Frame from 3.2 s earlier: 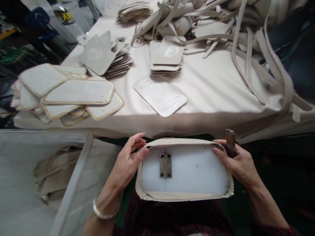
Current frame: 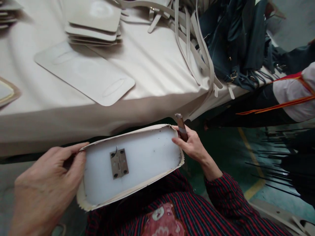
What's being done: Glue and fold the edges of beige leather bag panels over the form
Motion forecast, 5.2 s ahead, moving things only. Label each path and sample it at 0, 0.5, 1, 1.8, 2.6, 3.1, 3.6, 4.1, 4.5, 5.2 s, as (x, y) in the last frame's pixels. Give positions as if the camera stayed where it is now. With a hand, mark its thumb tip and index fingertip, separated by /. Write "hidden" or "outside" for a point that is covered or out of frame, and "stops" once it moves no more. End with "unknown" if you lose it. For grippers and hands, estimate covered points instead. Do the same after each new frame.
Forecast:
white plastic form wrapped in beige leather: (132, 164) (139, 167) (118, 144) (118, 144) (144, 161) (144, 159) (140, 163) (137, 163) (134, 162) (131, 163)
flat brown hand tool with grey tape: (182, 128) (196, 161) (110, 95) outside (169, 116) (164, 114) (194, 134) (193, 151) (193, 150) (177, 162)
long beige panel with glued yellow edges: outside outside outside outside (148, 161) (147, 157) (142, 161) (140, 162) (137, 161) (133, 162)
right hand: (172, 141)/(172, 134) (181, 160)/(180, 158) (86, 98)/(107, 103) outside (160, 140)/(158, 131) (157, 139)/(156, 132) (180, 143)/(176, 134) (180, 155)/(180, 150) (180, 153)/(179, 150) (182, 159)/(175, 153)

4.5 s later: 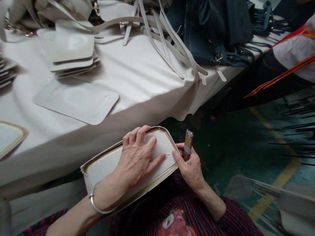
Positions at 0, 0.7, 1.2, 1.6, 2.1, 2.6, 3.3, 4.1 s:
white plastic form wrapped in beige leather: (130, 170) (129, 171) (137, 168) (136, 171) (136, 170) (135, 167) (134, 166) (131, 171)
flat brown hand tool with grey tape: (188, 146) (172, 161) (151, 125) (153, 148) (152, 154) (149, 148) (152, 199) (175, 189)
long beige panel with glued yellow edges: (131, 169) (122, 169) (123, 170) (118, 175) (121, 174) (120, 179) (120, 177) (125, 176)
left hand: (162, 153)/(154, 143) (163, 153)/(174, 146) (96, 153)/(99, 156) (91, 165)/(108, 153) (100, 175)/(106, 156) (100, 177)/(102, 160) (122, 200)/(121, 204) (145, 205)/(149, 187)
right hand: (174, 152)/(175, 148) (177, 157)/(168, 152) (149, 129)/(151, 131) (153, 134)/(141, 137) (155, 135)/(149, 138) (155, 138)/(150, 139) (160, 176)/(162, 181) (178, 167)/(180, 172)

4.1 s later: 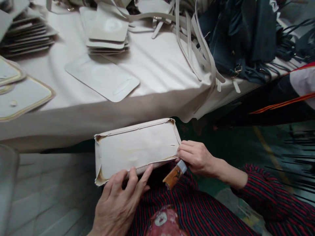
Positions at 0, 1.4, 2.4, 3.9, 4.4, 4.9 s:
white plastic form wrapped in beige leather: (138, 151) (137, 152) (141, 150) (139, 144) (144, 147) (140, 149)
flat brown hand tool with grey tape: (175, 174) (188, 134) (192, 107) (192, 93) (181, 93) (83, 128)
long beige panel with glued yellow edges: (138, 149) (138, 151) (141, 150) (139, 144) (144, 147) (140, 147)
left hand: (144, 183)/(152, 167) (176, 153)/(176, 151) (176, 141)/(181, 134) (167, 133)/(171, 129) (169, 135)/(173, 130) (98, 139)/(100, 139)
right hand: (182, 156)/(182, 162) (185, 132)/(183, 140) (187, 114)/(184, 115) (186, 95)/(186, 99) (174, 100)/(176, 101) (98, 129)/(99, 132)

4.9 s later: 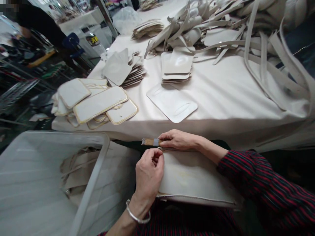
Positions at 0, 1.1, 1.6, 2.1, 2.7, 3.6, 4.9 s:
white plastic form wrapped in beige leather: (194, 178) (187, 175) (182, 175) (193, 177) (198, 174) (194, 178) (191, 176)
flat brown hand tool with grey tape: (153, 142) (158, 118) (148, 125) (146, 176) (150, 191) (174, 189) outside
long beige panel with glued yellow edges: (194, 176) (187, 173) (182, 175) (193, 176) (198, 173) (194, 177) (191, 175)
left hand: (161, 155)/(161, 155) (153, 152)/(156, 148) (158, 150)/(158, 151) (153, 180)/(154, 171) (161, 191)/(160, 189) (155, 187)/(154, 185) (169, 184)/(157, 165)
right hand: (162, 146)/(161, 147) (153, 129)/(160, 132) (141, 131)/(148, 133) (147, 197)/(150, 200) (147, 209)/(157, 224) (160, 196)/(167, 207) outside

